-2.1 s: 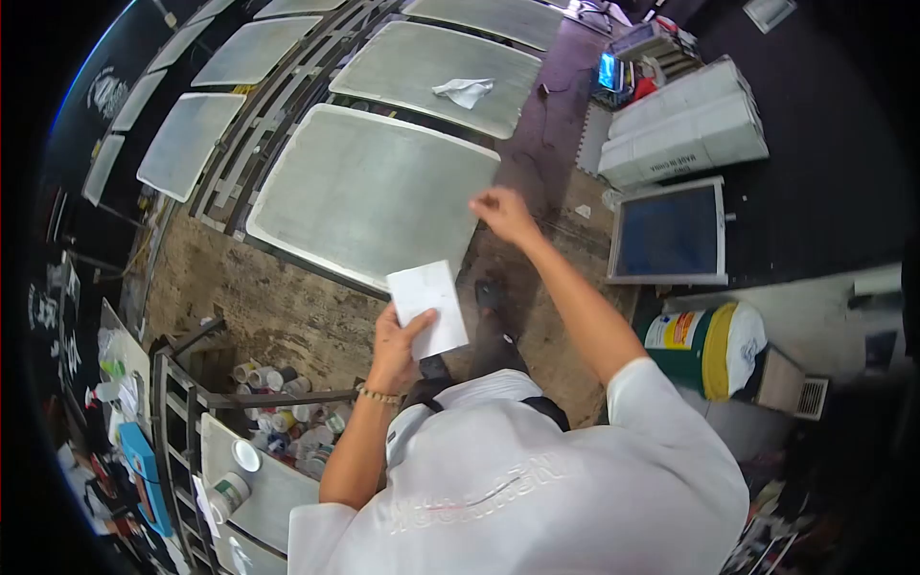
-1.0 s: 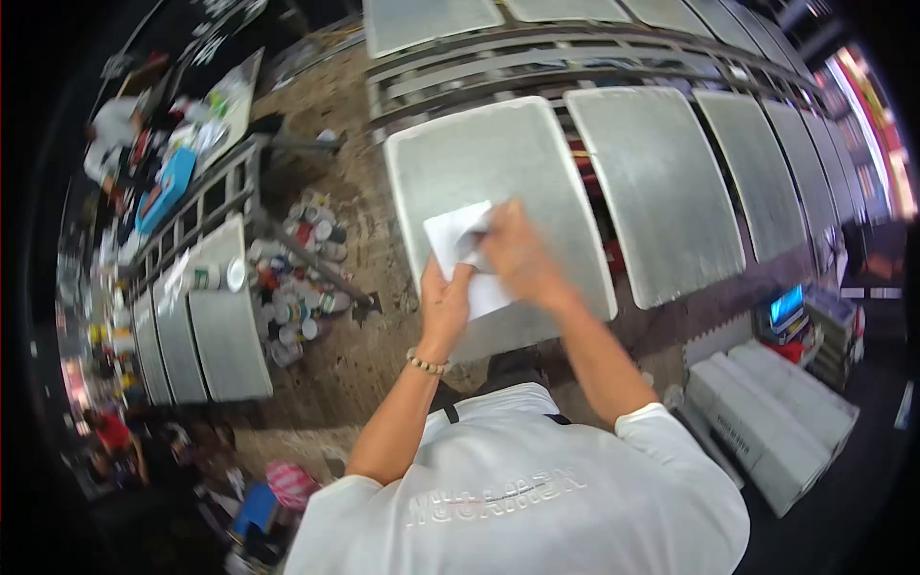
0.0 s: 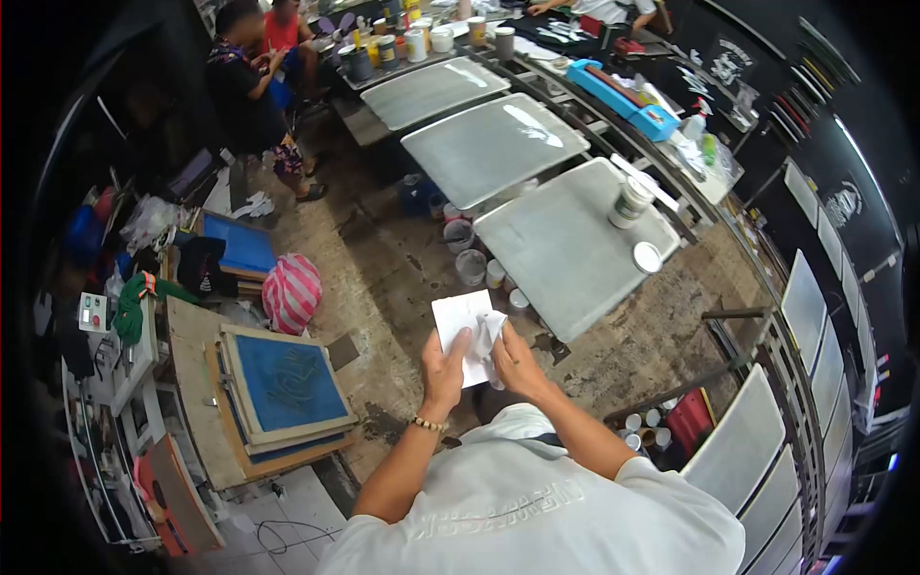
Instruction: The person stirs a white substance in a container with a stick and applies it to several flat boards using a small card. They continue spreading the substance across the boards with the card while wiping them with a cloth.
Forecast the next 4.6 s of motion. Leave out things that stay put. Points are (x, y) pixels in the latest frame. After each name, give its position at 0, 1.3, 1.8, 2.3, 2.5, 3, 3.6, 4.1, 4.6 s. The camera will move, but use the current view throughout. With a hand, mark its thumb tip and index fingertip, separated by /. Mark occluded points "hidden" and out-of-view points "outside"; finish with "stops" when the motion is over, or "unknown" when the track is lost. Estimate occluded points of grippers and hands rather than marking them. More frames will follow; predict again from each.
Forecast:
small white card: (466, 335) (319, 94) (371, 71) (451, 65) (471, 72) (478, 77) (518, 108) (505, 94) (461, 65)
crumpled white cloth: (490, 341) (341, 119) (369, 64) (388, 70) (383, 71) (408, 83) (426, 102) (420, 114) (407, 100)
left hand: (464, 325)/(465, 317) (318, 91)/(322, 91) (372, 66)/(375, 68) (449, 65)/(454, 66) (469, 71)/(475, 74) (477, 76)/(482, 80) (516, 107)/(523, 111) (504, 89)/(504, 95) (457, 64)/(464, 66)
right hand: (500, 325)/(492, 322) (353, 144)/(355, 149) (378, 87)/(380, 101) (392, 95)/(394, 103) (384, 97)/(383, 104) (412, 111)/(411, 118) (424, 136)/(422, 145) (421, 149)/(418, 158) (410, 128)/(409, 136)

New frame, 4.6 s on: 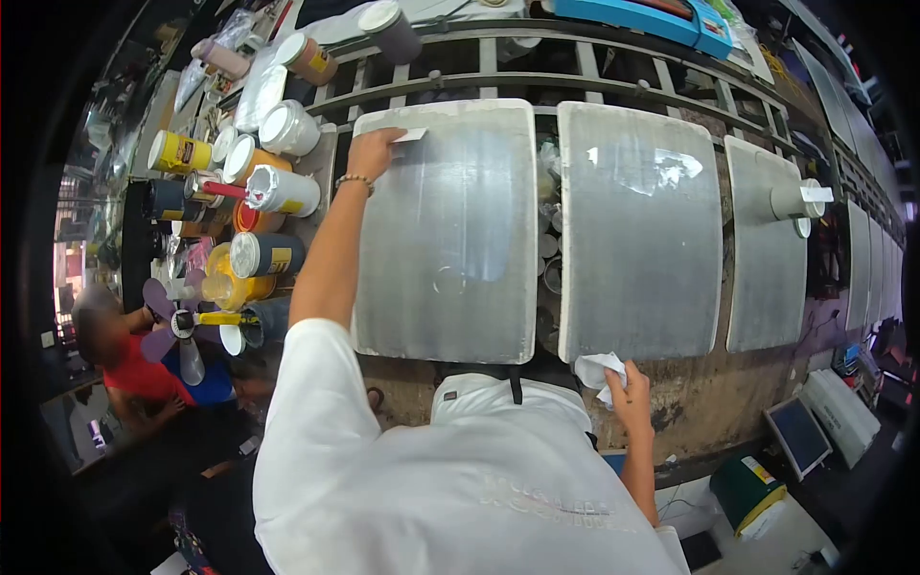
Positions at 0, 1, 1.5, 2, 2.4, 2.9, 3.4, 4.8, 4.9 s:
small white card: (398, 137) (384, 288) (388, 127) (390, 368) (384, 134) (397, 357) (380, 138) (433, 354) (435, 344)
crumpled white cloth: (599, 372) (519, 346) (528, 355) (527, 352) (569, 373) (588, 364) (609, 360) (581, 346) (585, 344)
left hand: (393, 143)/(405, 132) (376, 299)/(389, 278) (382, 136)/(395, 122) (382, 378)/(395, 358) (379, 135)/(390, 123) (385, 371)/(399, 348) (368, 144)/(385, 130) (422, 363)/(437, 338) (420, 357)/(437, 335)
right hand: (608, 368)/(617, 374) (527, 338)/(541, 345) (536, 353)/(547, 358) (535, 346)/(550, 349) (578, 369)/(590, 376) (593, 360)/(606, 362) (618, 355)/(630, 361) (589, 342)/(600, 346) (592, 341)/(603, 344)

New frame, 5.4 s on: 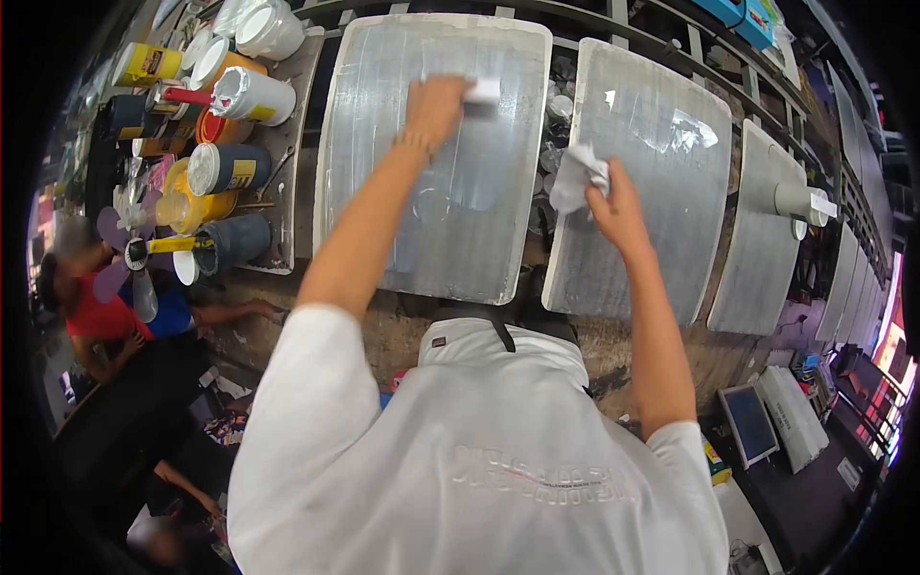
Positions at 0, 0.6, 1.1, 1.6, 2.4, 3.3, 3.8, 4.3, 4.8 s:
small white card: (467, 91) (484, 61) (479, 263) (711, 134) (511, 53) (492, 233) (484, 60) (457, 261) (444, 60)
crumpled white cloth: (579, 177) (563, 171) (619, 211) (633, 224) (628, 221) stops
left hand: (453, 92)/(471, 79) (469, 61)/(491, 51) (465, 262)/(490, 245) (713, 136)/(713, 137) (501, 62)/(524, 49) (480, 246)/(503, 223) (467, 64)/(489, 47) (443, 276)/(467, 251) (421, 66)/(443, 48)
right hand: (593, 184)/(596, 170) (567, 173)/(573, 165) (620, 192)/(628, 201) (631, 212)/(636, 213) (631, 208)/(639, 211) stops

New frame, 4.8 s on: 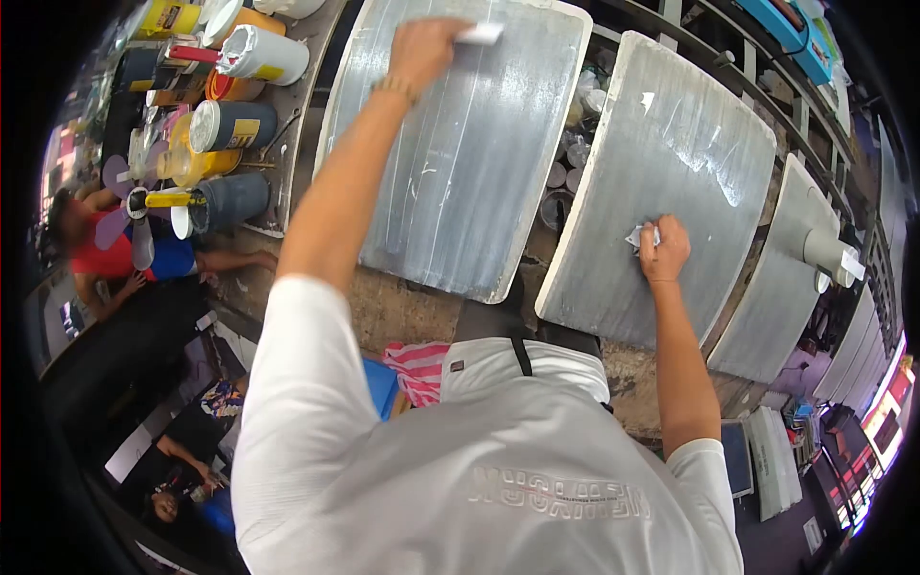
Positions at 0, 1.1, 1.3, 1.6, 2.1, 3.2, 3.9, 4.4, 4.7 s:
small white card: (467, 33) (416, 8) (395, 71) (370, 179) (439, 294) (499, 184) (495, 27) (466, 126) (414, 304)
left hand: (440, 36)/(468, 20) (389, 12)/outside (402, 13)/(422, 5) (349, 188)/(374, 167) (429, 306)/(451, 283) (474, 195)/(508, 171) (471, 27)/(494, 14) (446, 126)/(470, 114) (402, 318)/(424, 295)

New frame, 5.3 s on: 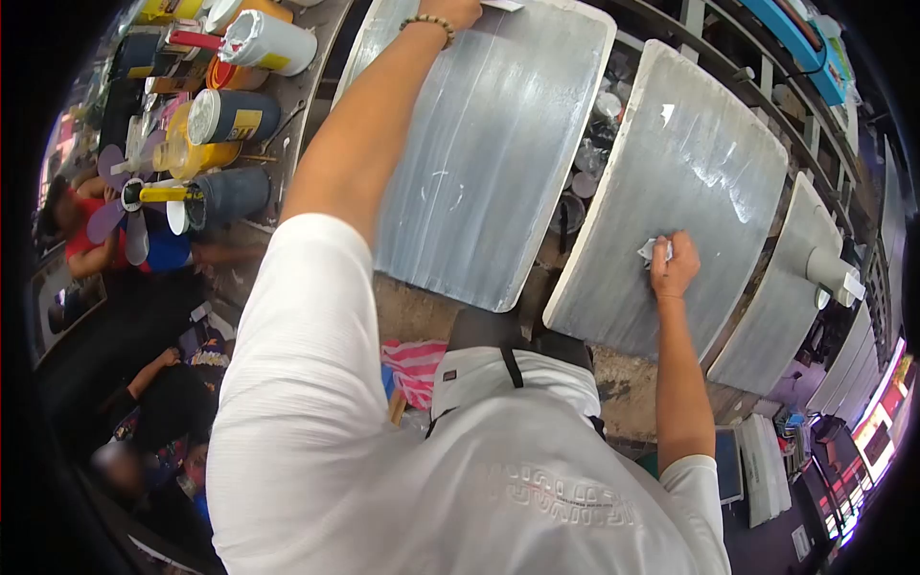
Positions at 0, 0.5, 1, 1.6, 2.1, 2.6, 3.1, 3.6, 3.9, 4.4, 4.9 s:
small white card: (492, 4) (384, 272) (419, 11) (340, 305) (541, 200) (642, 251) (496, 218) (368, 77) outside outside (426, 1)
crumpled white cloth: (654, 250) (655, 251) (656, 251) (658, 249) (679, 275) (685, 334) (645, 300) (597, 267) stops
left hand: (468, 3)/outside (368, 285)/(388, 263) (398, 12)/(420, 6) (320, 309)/(338, 291) (526, 231)/(532, 202) (642, 265)/(656, 242) (495, 220)/(443, 175) (373, 86)/(367, 66) outside outside (406, 3)/outside
right hand: (658, 237)/(664, 242) (661, 234)/(668, 241) (659, 237)/(666, 242) (663, 229)/(671, 236) (699, 255)/(696, 266) (704, 315)/(699, 323) (654, 274)/(658, 280) (602, 251)/(612, 255) stops

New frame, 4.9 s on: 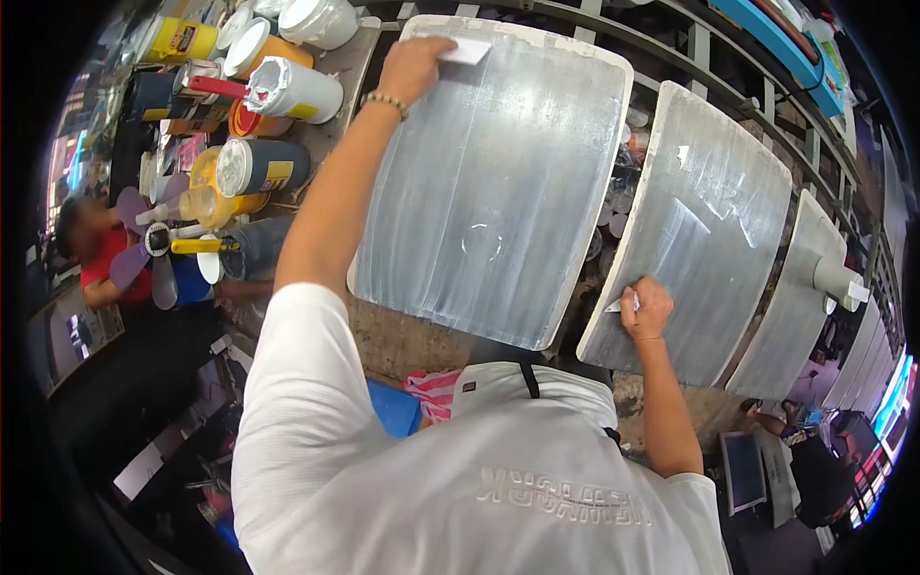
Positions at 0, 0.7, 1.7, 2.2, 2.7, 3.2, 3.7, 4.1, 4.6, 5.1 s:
small white card: (453, 50) (422, 225) (405, 326) (397, 335) (391, 342) (504, 42) (432, 335) (461, 335) (498, 333) (457, 320)
crumpled white cloth: (622, 302) (621, 303) (622, 303) (624, 302) (623, 303) (622, 303) (624, 306) (634, 359) (668, 367) (675, 379)
left hand: (433, 52)/(449, 41) (392, 234)/(425, 214) (385, 338)/(408, 319) (425, 85)/(444, 73) (373, 354)/(392, 335) (484, 47)/(503, 37) (414, 344)/(441, 323) (550, 71)/(567, 63) (482, 347)/(507, 325) (433, 340)/(456, 320)
right hand: (626, 287)/(637, 292) (627, 287)/(636, 293) (626, 286)/(637, 291) (627, 286)/(635, 289) (627, 285)/(636, 287) (628, 286)/(636, 290) (628, 289)/(636, 293) (638, 345)/(645, 351) (672, 351)/(677, 355) (676, 369)/(681, 367)

